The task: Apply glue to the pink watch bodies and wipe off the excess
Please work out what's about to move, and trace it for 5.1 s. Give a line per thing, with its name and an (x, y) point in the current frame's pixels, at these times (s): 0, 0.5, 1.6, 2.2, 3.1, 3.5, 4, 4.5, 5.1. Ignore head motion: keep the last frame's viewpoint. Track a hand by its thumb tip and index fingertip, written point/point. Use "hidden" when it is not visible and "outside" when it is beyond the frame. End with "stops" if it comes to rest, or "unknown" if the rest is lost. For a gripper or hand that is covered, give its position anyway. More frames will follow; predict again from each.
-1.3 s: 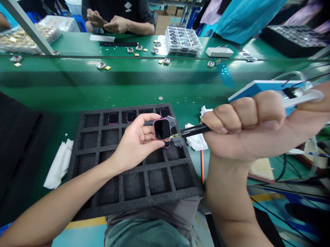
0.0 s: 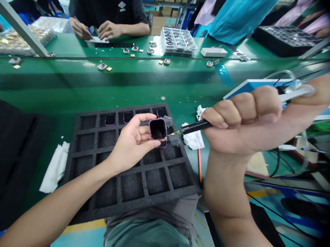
pink watch body: (158, 128) (158, 129) (159, 131) (160, 133) (164, 138) (164, 138) (163, 137) stops
left hand: (164, 143)/(155, 120) (165, 144)/(155, 121) (164, 145)/(157, 122) (164, 148)/(158, 125) (165, 153)/(163, 129) (165, 152)/(163, 129) stops
right hand: (325, 77)/(262, 122) (323, 78)/(261, 123) (319, 80)/(260, 121) outside/(263, 122) outside/(251, 124) outside/(258, 124) outside/(254, 124) (320, 75)/(260, 120) outside/(260, 122)

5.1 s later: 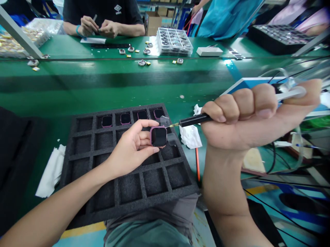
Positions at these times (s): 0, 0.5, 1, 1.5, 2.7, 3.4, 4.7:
pink watch body: (159, 137) (158, 136) (157, 135) (157, 135) (157, 134) (158, 134) (147, 138)
black and white glue syringe: (237, 110) (238, 109) (238, 109) (239, 110) (239, 110) (240, 110) (222, 102)
left hand: (161, 151)/(158, 128) (161, 149)/(157, 127) (161, 149)/(156, 126) (161, 149)/(155, 126) (161, 149)/(156, 125) (161, 147)/(156, 124) (154, 138)/(152, 128)
right hand: (324, 88)/(255, 120) outside/(255, 118) outside/(258, 119) outside/(257, 120) outside/(259, 122) (329, 70)/(259, 120) (250, 87)/(219, 103)

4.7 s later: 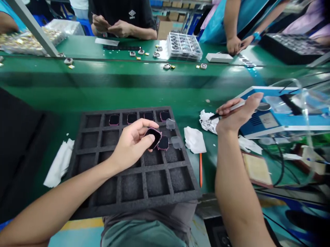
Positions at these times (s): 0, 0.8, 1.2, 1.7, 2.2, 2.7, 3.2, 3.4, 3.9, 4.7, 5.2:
left hand: (160, 139)/(158, 129) (158, 137)/(157, 131) (155, 135)/(155, 132) (157, 135)/(154, 127) (157, 133)/(154, 125) (158, 137)/(153, 126) (139, 114)/(153, 122) (132, 111)/(153, 123) (153, 129)/(153, 125) (152, 134)/(153, 128) (153, 136)/(152, 129)
right hand: (260, 96)/(227, 109) (261, 94)/(226, 108) (262, 94)/(227, 109) (268, 93)/(227, 109) (264, 93)/(227, 109) (264, 93)/(226, 109) (265, 93)/(226, 110) (267, 94)/(226, 110) unknown

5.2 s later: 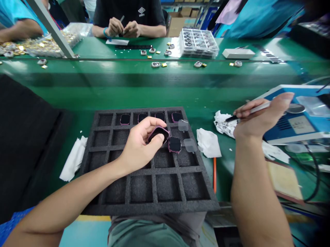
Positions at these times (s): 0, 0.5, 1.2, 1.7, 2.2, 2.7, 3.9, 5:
pink watch body: (159, 136) (159, 136) (158, 132) (136, 121) (129, 122) stops
black and white glue syringe: (250, 111) (250, 111) (261, 111) (269, 109) (265, 109) (271, 117) (250, 150) (243, 150)
pink watch body: (175, 144) (175, 144) (175, 144) (175, 144) (175, 144) (175, 144) (174, 142) (189, 138)
white wiping cloth: (208, 143) (208, 143) (208, 143) (208, 143) (208, 143) (208, 143) (208, 143) (204, 136)
left hand: (166, 136)/(165, 129) (167, 133)/(164, 127) (164, 130)/(162, 121) (149, 136)/(136, 115) (135, 133)/(131, 117) (119, 141)/(115, 144) (170, 152)/(173, 135) (194, 156)/(184, 128)
right hand: (296, 92)/(247, 110) (299, 92)/(247, 110) (323, 91)/(255, 109) (307, 91)/(257, 105) (300, 88)/(254, 104) (328, 100)/(267, 105) (269, 157)/(251, 153) (210, 127)/(213, 126)

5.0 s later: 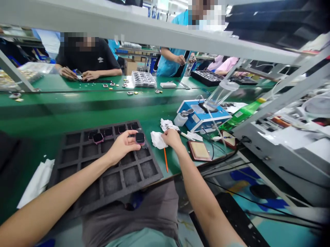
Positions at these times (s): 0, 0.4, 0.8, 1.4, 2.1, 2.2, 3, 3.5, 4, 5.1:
pink watch body: (140, 138) (141, 143) (141, 144) (144, 147) (145, 148) (145, 149) (141, 146) (142, 144) (144, 147) (144, 151)
white wiping cloth: (159, 140) (162, 128) (166, 131) (155, 140) (145, 142) (145, 142) (147, 151) (157, 142) (156, 139) (147, 140)
left hand: (143, 147)/(138, 133) (142, 153)/(139, 138) (142, 154)/(139, 139) (145, 157)/(144, 140) (146, 158)/(142, 144) (146, 159)/(142, 145) (145, 154)/(139, 142) (145, 154)/(139, 138) (145, 158)/(142, 140) (146, 161)/(147, 146)
right hand: (159, 133)/(163, 132) (163, 125)/(166, 128) (172, 129)/(172, 129) (160, 138)/(160, 137) (153, 146)/(149, 144) (152, 147)/(148, 145) (153, 154)/(151, 153) (165, 141)/(162, 138) (160, 137)/(160, 136) (152, 145)/(151, 147)

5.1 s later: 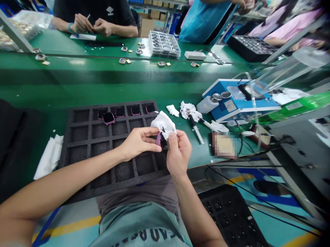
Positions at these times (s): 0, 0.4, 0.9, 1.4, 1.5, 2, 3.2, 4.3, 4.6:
pink watch body: (161, 139) (158, 142) (159, 145) (160, 148) (160, 147) hidden (165, 143) (162, 148) (165, 148)
white wiping cloth: (164, 125) (161, 134) (161, 136) (161, 138) (161, 138) (164, 143) (187, 128) (167, 133) (166, 135)
left hand: (164, 153)/(164, 133) (160, 155)/(163, 140) (164, 151)/(160, 142) (165, 149)/(163, 145) (165, 149)/(163, 144) (163, 145)/(162, 142) (161, 159)/(167, 134) (165, 154)/(165, 141) (167, 152)/(163, 141)
right hand: (172, 133)/(169, 134) (170, 135)/(167, 136) (171, 137)/(167, 137) (172, 138)/(171, 137) (172, 138)/(171, 138) (173, 141)/(170, 143) (199, 135)/(193, 134) (180, 137)/(175, 138) (181, 136)/(175, 137)

